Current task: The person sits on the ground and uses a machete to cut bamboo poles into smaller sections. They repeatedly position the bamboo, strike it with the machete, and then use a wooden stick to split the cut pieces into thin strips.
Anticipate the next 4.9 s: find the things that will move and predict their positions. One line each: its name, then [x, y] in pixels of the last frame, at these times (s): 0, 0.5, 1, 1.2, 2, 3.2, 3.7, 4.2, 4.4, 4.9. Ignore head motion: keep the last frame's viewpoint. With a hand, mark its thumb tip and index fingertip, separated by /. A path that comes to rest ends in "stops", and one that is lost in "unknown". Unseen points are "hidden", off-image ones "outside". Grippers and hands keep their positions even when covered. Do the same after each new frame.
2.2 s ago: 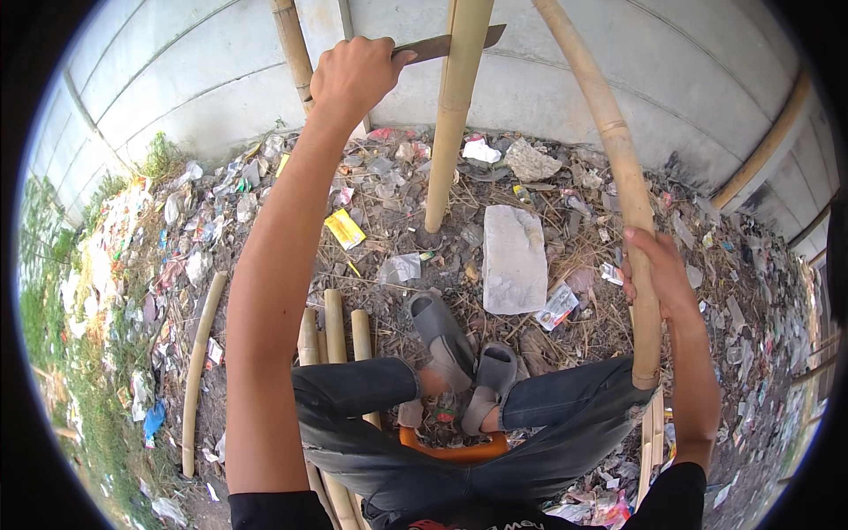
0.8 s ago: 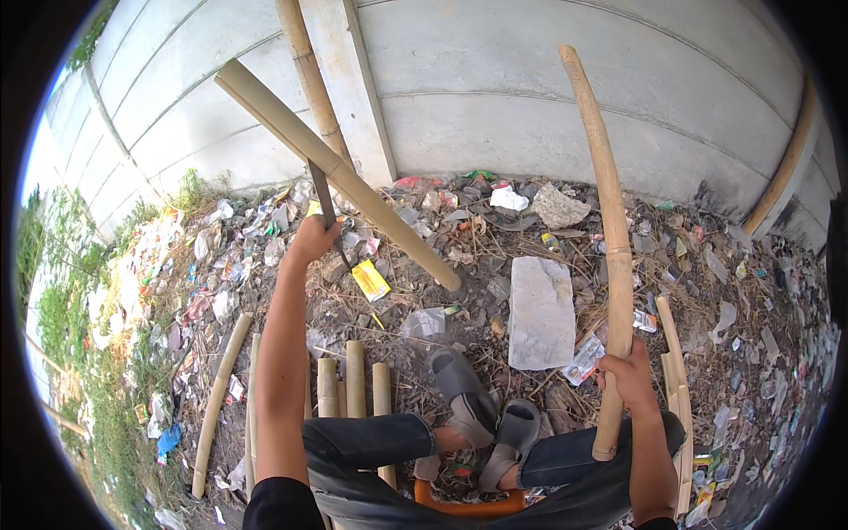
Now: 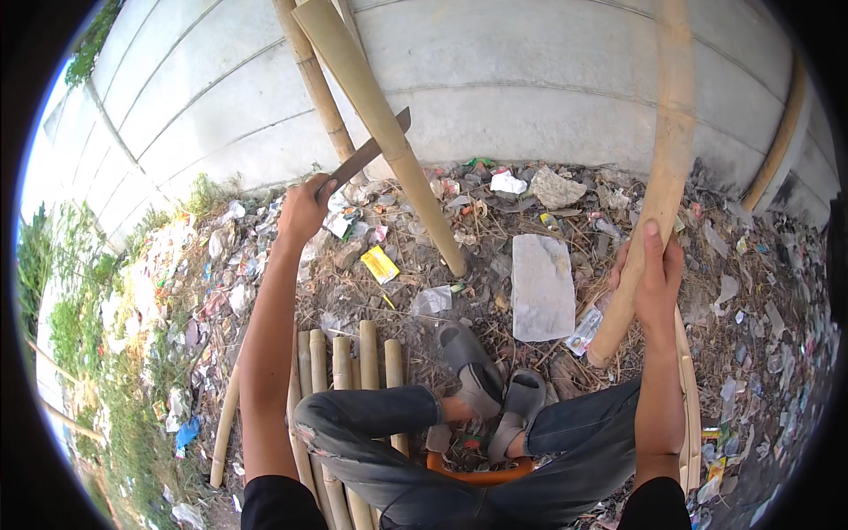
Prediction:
machete: [355, 162] [424, 196] [458, 191] [445, 216] [427, 252] [431, 242] [418, 273] [430, 291] [428, 299] [405, 319]
tan bamboo striking stick: [666, 166] [539, 274] [677, 141] [527, 286] [510, 301] [583, 214] [593, 244] stops
thick split bamboo pole: [388, 139] [457, 129] [506, 145] [478, 157] [438, 153] [435, 167] [425, 176] [446, 166] [443, 152] [439, 145]
left hand: [333, 182]/[328, 179] [411, 197]/[407, 194] [446, 202]/[444, 197] [431, 221]/[428, 218] [411, 258]/[411, 254] [422, 252]/[418, 254] [403, 283]/[398, 281] [412, 302]/[407, 300] [412, 311]/[408, 310] [402, 306]/[384, 285]
right hand: [647, 221]/[632, 239] [545, 295]/[553, 313] [683, 137]/[654, 160] [530, 304]/[535, 325] [515, 317]/[523, 334] [592, 262]/[609, 250] unknown

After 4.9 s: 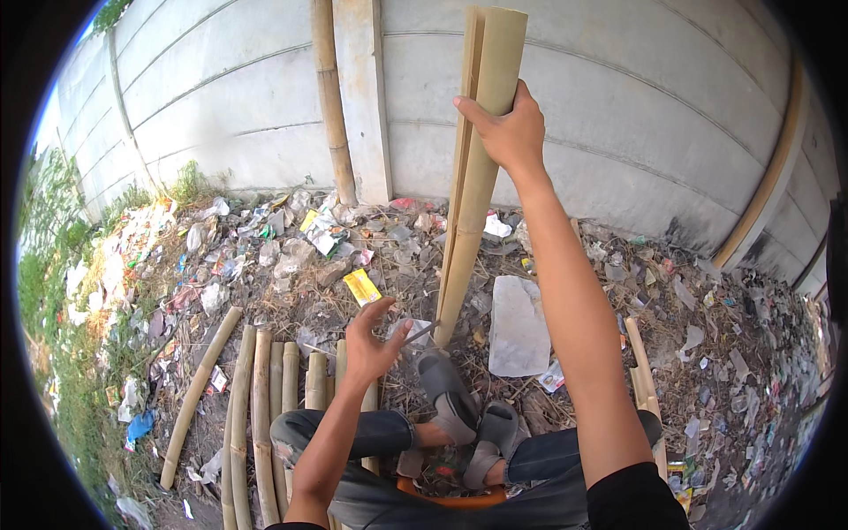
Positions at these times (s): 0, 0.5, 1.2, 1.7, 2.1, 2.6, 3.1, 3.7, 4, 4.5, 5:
machete: [416, 335] [409, 344] [411, 342] [412, 341] [414, 342] [420, 341] [414, 349] [404, 357] [415, 351] [411, 363] [411, 363]
thick split bamboo pole: [474, 179] [489, 182] [466, 182] [475, 195] [506, 193] [513, 192] [466, 200] [549, 216] [609, 336] [703, 349] [653, 395]
long split bamboo strip: hidden hidden hidden hidden hidden hidden hidden [408, 197] [343, 215] [315, 260] [332, 222]
right hand: [460, 102]/[494, 89] [453, 100]/[488, 88] [461, 104]/[497, 91] [468, 103]/[503, 89] [487, 105]/[516, 93] [495, 107]/[522, 97] [453, 134]/[490, 113] [531, 202]/[558, 174] [687, 314]/[706, 289] [789, 426]/[802, 411] [684, 448]/[686, 444]

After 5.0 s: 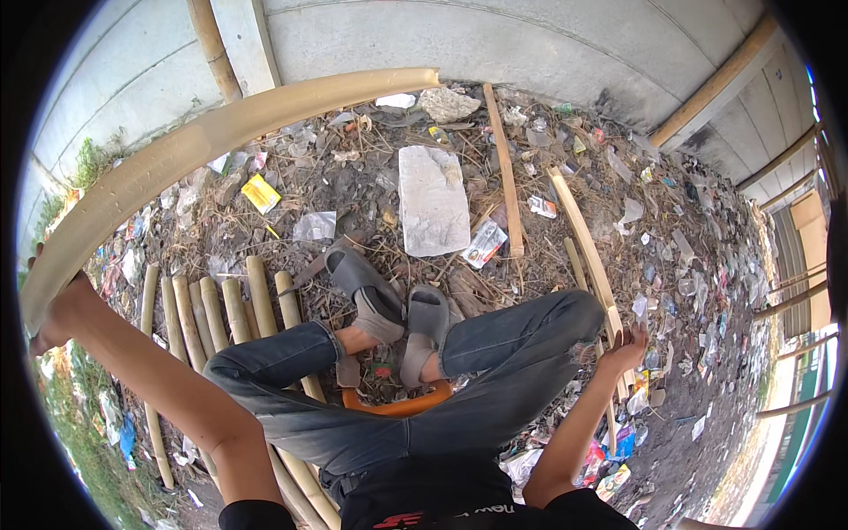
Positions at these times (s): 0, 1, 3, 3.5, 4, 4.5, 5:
machete: [310, 270] [310, 270] [310, 270] [322, 267] [330, 247] [426, 239] [444, 234]
long split bamboo strip: [199, 139] [652, 171] [626, 304] stops
hollow greenish bamboo pole: hidden hidden hidden hidden [60, 245] [190, 108] [351, 192]
right hand: [636, 331]/[638, 325] [642, 214]/[649, 196] unknown

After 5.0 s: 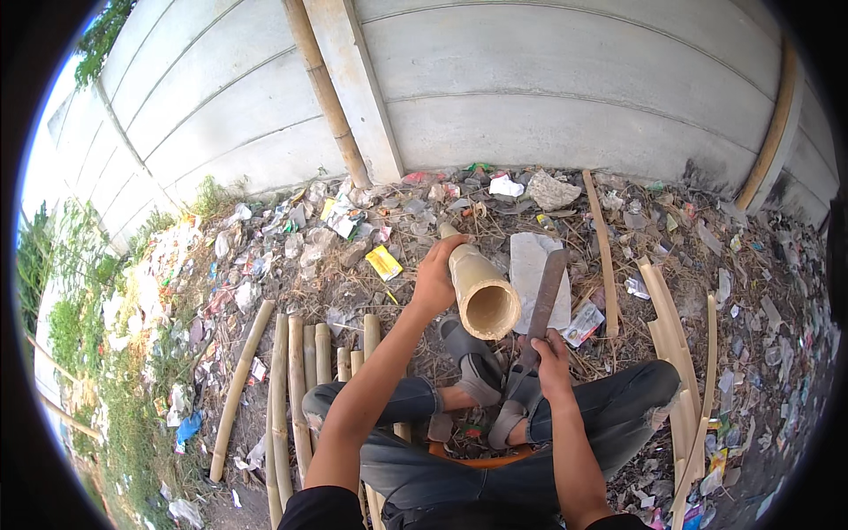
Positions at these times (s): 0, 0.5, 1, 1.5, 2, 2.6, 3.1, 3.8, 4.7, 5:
machete: [542, 310] [560, 321] [590, 203] [559, 229] [591, 295] [563, 251] [499, 144] [473, 141] [472, 133] [475, 133]
hollow greenish bamboo pole: [469, 269] [323, 228] [444, 233] [465, 230] [404, 223] [408, 202] [427, 180] [424, 181] [430, 179] [430, 178]
left hand: [475, 272]/[464, 238] [244, 229]/[246, 230] [293, 294]/[315, 290] [471, 251]/[458, 205] [420, 232]/[404, 206] [422, 226]/[415, 201] [436, 205]/[432, 180] [433, 208]/[430, 181] [438, 206]/[435, 180] [439, 204]/[435, 184]
right hand: [536, 341]/[533, 336] [543, 357]/[543, 343] [577, 216]/[579, 189] [519, 258]/[526, 225] [556, 327]/[560, 300] [551, 327]/[546, 298] [535, 239]/[528, 144] [521, 245]/[493, 155] [514, 243]/[500, 146] [513, 243]/[504, 148]

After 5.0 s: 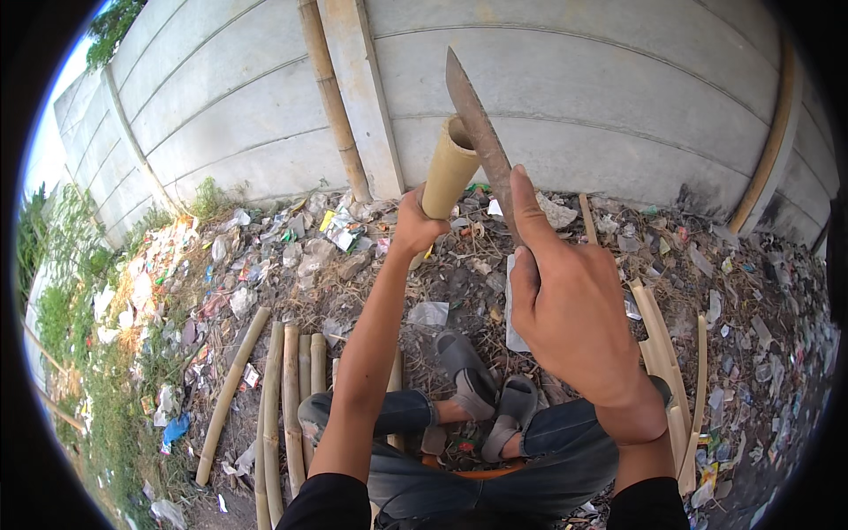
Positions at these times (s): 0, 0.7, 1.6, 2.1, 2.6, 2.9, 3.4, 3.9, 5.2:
machete: [492, 156] [485, 149] [428, 106] [351, 100] [324, 104] [331, 86] [350, 150] [343, 146] [326, 158]
hollow greenish bamboo pole: [440, 196] [438, 194] [413, 182] [356, 150] [322, 131] [340, 115] [375, 192] [372, 179] [375, 185]
left hand: [447, 222]/[444, 202] [446, 218]/[443, 189] [411, 199]/[378, 169] [436, 332]/[420, 233] [393, 255]/[401, 230] [375, 251]/[373, 222] [353, 227]/[358, 261] [353, 229]/[355, 262] [317, 249]/[318, 288]
right hand: [527, 259]/[524, 173] [520, 252]/[520, 169] [475, 215]/[467, 132] [397, 202]/[402, 126] [347, 190]/[354, 119] [333, 186]/[344, 119] [363, 114]/[373, 108] [357, 133]/[376, 50] [351, 136]/[362, 56]

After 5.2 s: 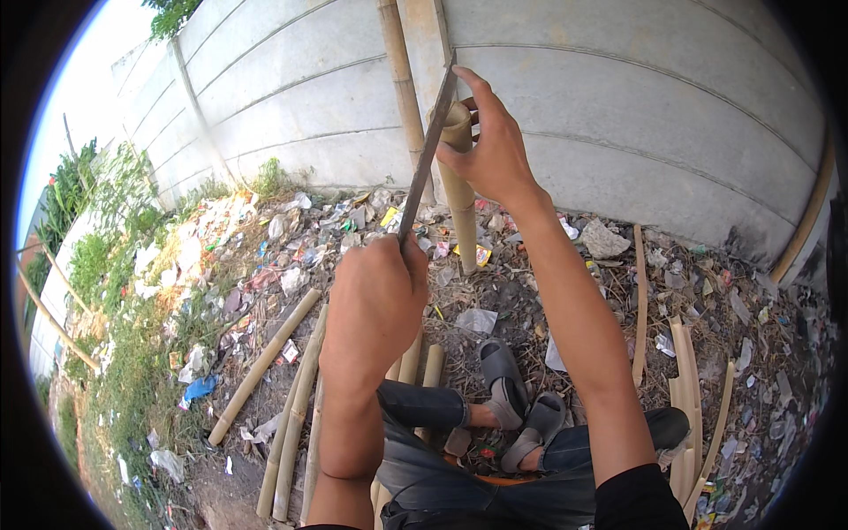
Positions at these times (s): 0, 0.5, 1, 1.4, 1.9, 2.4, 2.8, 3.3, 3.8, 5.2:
machete: [425, 162] [417, 160] [417, 158] [417, 158] [408, 155] [418, 123] [412, 94] [368, 67] [392, 84] [430, 85]
tan bamboo striking stick: [643, 305] [643, 305] [643, 305] [643, 305] [643, 305] [643, 305] [643, 305] [633, 292] [648, 288] [574, 119]
hollow greenish bamboo pole: [460, 192] [458, 197] [457, 198] [458, 197] [459, 195] [461, 191] [473, 172] [443, 163] [448, 161] [457, 171]
left hand: [408, 241]/[401, 275] [403, 242]/[392, 277] [402, 238]/[390, 272] [397, 235]/[380, 267] [382, 219]/[368, 239] [391, 166]/[377, 162] [375, 133]/[360, 129] [322, 123]/[312, 96] [373, 112]/[356, 118] [409, 112]/[398, 111]
right hand: [442, 144]/[459, 73] [433, 146]/[449, 72] [435, 143]/[451, 72] [441, 142]/[455, 70] [438, 140]/[449, 71] [450, 153]/[464, 73] [629, 302]/[642, 264] [621, 360]/[638, 347] [639, 361]/[641, 365] [667, 240]/[667, 220]

